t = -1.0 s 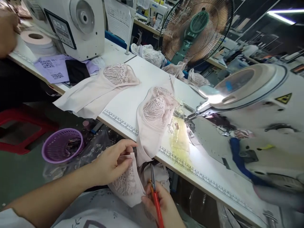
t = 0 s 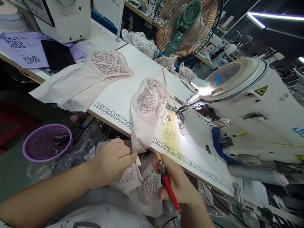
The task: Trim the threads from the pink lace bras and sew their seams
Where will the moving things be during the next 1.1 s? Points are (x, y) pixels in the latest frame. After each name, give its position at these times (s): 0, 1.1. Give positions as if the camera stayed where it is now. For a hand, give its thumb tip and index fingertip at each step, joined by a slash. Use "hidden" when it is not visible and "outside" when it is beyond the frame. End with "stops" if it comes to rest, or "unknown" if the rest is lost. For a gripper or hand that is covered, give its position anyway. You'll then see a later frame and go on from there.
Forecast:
red and yellow handled scissors: (164, 177) (171, 145)
pink lace bra: (128, 177) (88, 78)
left hand: (132, 158)/(136, 161) (118, 2)/(112, 10)
right hand: (157, 195)/(155, 171) (160, 145)/(171, 152)

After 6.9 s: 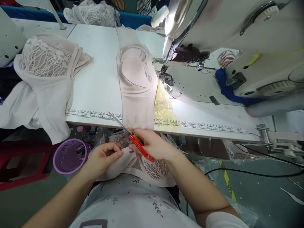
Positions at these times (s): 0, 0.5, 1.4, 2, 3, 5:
red and yellow handled scissors: (133, 137) (123, 140) (110, 142) (106, 138) (113, 159) hidden
pink lace bra: (135, 165) (130, 169) (121, 168) (117, 168) (107, 151) hidden
left hand: (124, 152)/(119, 158) (118, 155)/(111, 161) (108, 154)/(104, 159) (107, 151)/(111, 152) (93, 144)/(95, 151) unknown
right hand: (129, 150)/(135, 145) (124, 151)/(132, 146) (114, 152)/(121, 145) (110, 149)/(117, 143) (104, 166)/(117, 167) unknown

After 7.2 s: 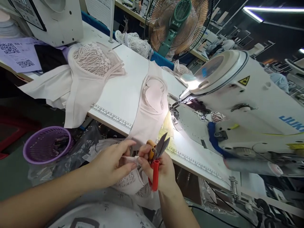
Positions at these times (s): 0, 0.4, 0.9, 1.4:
red and yellow handled scissors: (156, 158) (152, 155) (144, 172) (141, 171)
pink lace bra: (134, 180) (129, 179) (123, 176) (119, 177)
left hand: (133, 163)/(138, 147) (137, 160)/(128, 168) (133, 156)/(124, 160) (130, 158)/(124, 160)
right hand: (140, 159)/(140, 155) (135, 159)/(140, 152) (144, 191)/(146, 180) (134, 180)/(143, 180)

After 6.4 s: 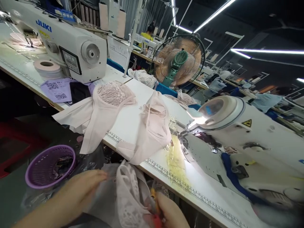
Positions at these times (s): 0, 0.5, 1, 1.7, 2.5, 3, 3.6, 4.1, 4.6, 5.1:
red and yellow handled scissors: (156, 209) outside (141, 213) (149, 185) (144, 182) (145, 202) outside outside outside (148, 220)
pink lace bra: (131, 199) outside outside (155, 220) (154, 221) (142, 213) (137, 214) outside (147, 219) outside
left hand: (101, 192)/(114, 184) (111, 223)/outside (130, 203)/(135, 205) (144, 196)/(137, 197) (146, 203)/(141, 195) (140, 191)/(132, 197) (138, 192)/(130, 200) outside (125, 192)/(123, 196) (137, 214)/(132, 221)
right hand: (142, 219)/(144, 212) outside (151, 220)/(156, 215) (156, 200)/(164, 194) (152, 198)/(158, 193) unknown

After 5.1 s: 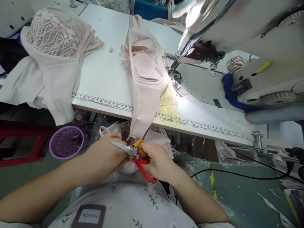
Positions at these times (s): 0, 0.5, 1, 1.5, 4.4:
red and yellow handled scissors: (135, 156) (143, 161) (183, 154) (187, 145) (171, 154)
pink lace bra: (129, 166) (119, 153) (161, 163) (157, 169) (144, 160)
right hand: (134, 161)/(148, 160) (141, 169)/(153, 165) (166, 156)/(172, 149) (163, 150)/(167, 143) (162, 161)/(175, 160)

